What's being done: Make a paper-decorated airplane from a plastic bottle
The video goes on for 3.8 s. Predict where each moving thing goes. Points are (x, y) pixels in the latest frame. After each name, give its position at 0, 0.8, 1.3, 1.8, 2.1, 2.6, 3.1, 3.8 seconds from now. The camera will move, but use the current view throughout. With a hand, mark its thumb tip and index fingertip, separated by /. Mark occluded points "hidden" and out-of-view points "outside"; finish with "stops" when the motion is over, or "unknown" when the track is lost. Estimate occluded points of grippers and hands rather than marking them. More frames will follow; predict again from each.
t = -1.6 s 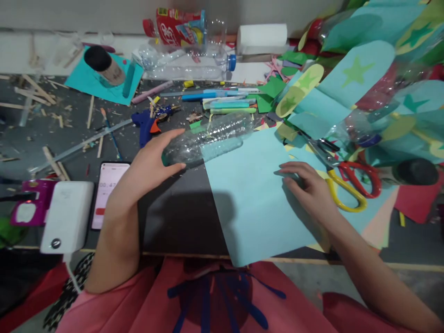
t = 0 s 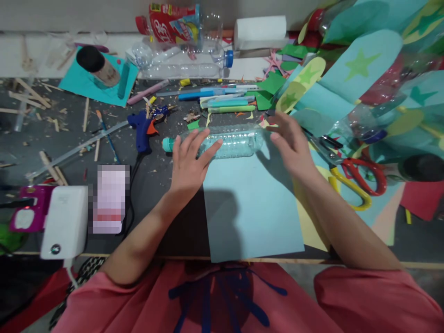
light blue paper sheet: (251, 196) (251, 196) (250, 200) (251, 201) (249, 197) (252, 200) (254, 200) (240, 192)
clear plastic bottle with teal cap: (216, 143) (214, 142) (214, 141) (213, 141) (213, 142) (214, 141) (214, 141) (236, 79)
left hand: (206, 155)/(221, 143) (204, 153)/(218, 142) (204, 155)/(220, 143) (204, 156)/(219, 142) (203, 156)/(219, 142) (203, 155)/(219, 142) (204, 155)/(212, 136) (218, 100)/(232, 61)
right hand: (268, 135)/(267, 114) (272, 132)/(261, 132) (263, 113)/(243, 121) (260, 118)/(242, 128) (268, 115)/(247, 123) (266, 113)/(245, 122) (263, 136)/(260, 130) (279, 158)/(278, 155)

